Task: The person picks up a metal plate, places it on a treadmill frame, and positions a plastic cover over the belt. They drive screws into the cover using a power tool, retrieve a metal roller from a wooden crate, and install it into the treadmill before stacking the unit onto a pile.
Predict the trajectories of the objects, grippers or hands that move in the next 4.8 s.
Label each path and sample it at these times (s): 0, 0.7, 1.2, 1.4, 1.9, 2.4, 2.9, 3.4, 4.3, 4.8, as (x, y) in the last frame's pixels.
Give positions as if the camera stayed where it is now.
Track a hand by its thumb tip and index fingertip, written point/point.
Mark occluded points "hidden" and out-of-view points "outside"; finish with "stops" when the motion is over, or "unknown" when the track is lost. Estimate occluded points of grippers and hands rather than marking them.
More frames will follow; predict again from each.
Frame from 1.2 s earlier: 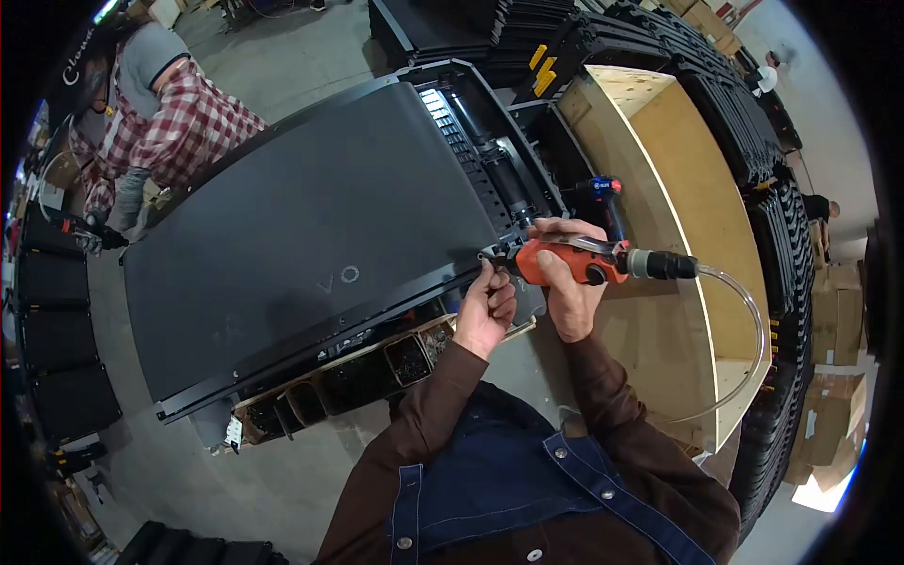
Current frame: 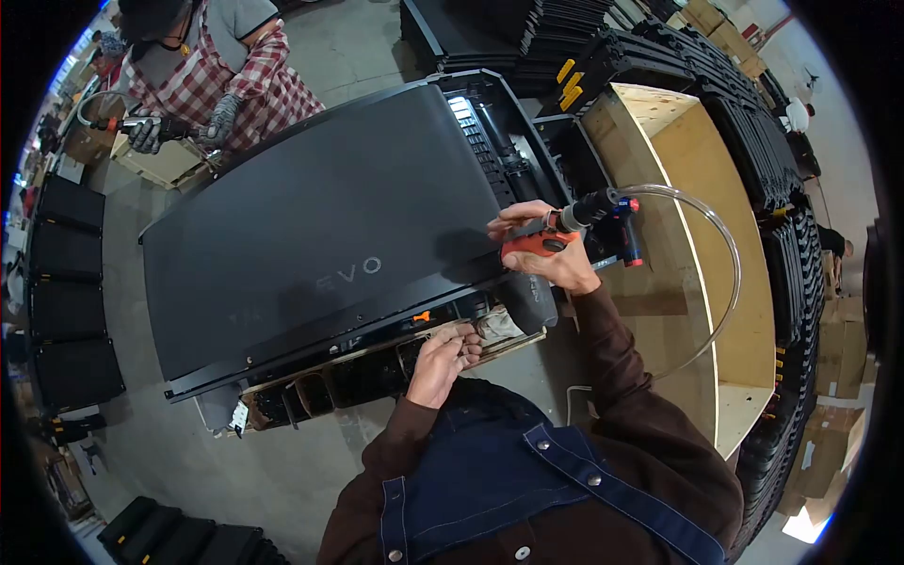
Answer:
orange pneumatic screwdriver: (544, 237) (531, 291) (462, 319) (425, 326) (313, 346) (241, 362) (200, 366) (200, 363) (199, 372) (196, 383)
left hand: (459, 338)/(470, 330) (419, 346)/(437, 345) (377, 367)/(389, 357) (354, 374)/(355, 365) (278, 379)/(288, 374) (241, 366)/(255, 362) (254, 369)/(269, 376) (265, 400)/(275, 393) (260, 415)/(269, 403) (232, 420)/(243, 411)
right hand: (504, 253)/(506, 218) (535, 276)/(532, 252) (462, 301)/(463, 283) (427, 300)/(430, 293) (305, 322)/(313, 315) (229, 350)/(235, 327) (197, 377)/(187, 356) (199, 381)/(191, 364) (191, 386)/(184, 367) (186, 377)/(184, 355)

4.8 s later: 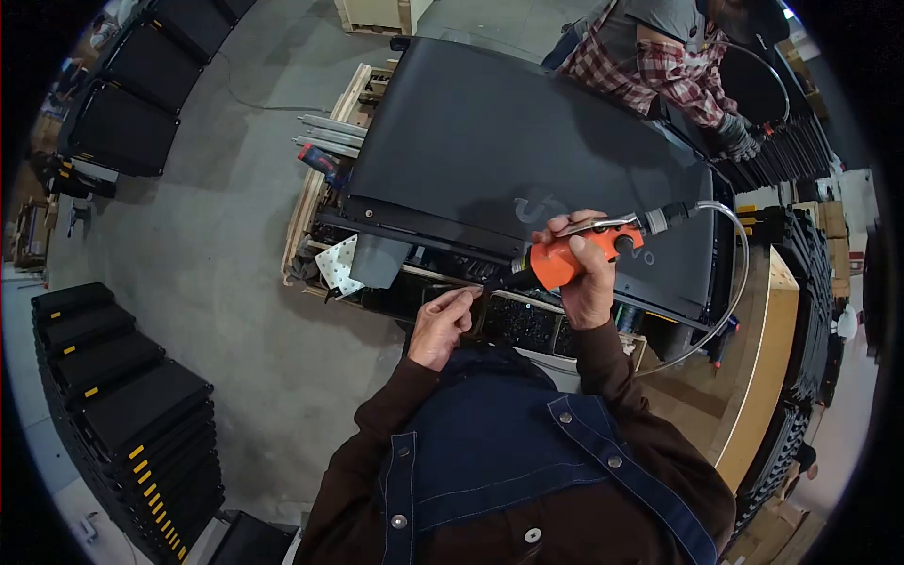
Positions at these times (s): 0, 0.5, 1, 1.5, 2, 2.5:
orange pneumatic screwdriver: (575, 253) (535, 235) (427, 182) (357, 168) (346, 181) (336, 169)
left hand: (466, 298)/(478, 295) (431, 278)/(440, 269) (371, 217)/(387, 215) (399, 242)/(415, 251) (402, 260)/(420, 268) (408, 305)/(419, 308)
right hand: (573, 240)/(576, 216) (543, 214)/(540, 203) (416, 168)/(433, 143) (331, 192)/(331, 167) (324, 206)/(320, 184) (316, 184)/(322, 155)

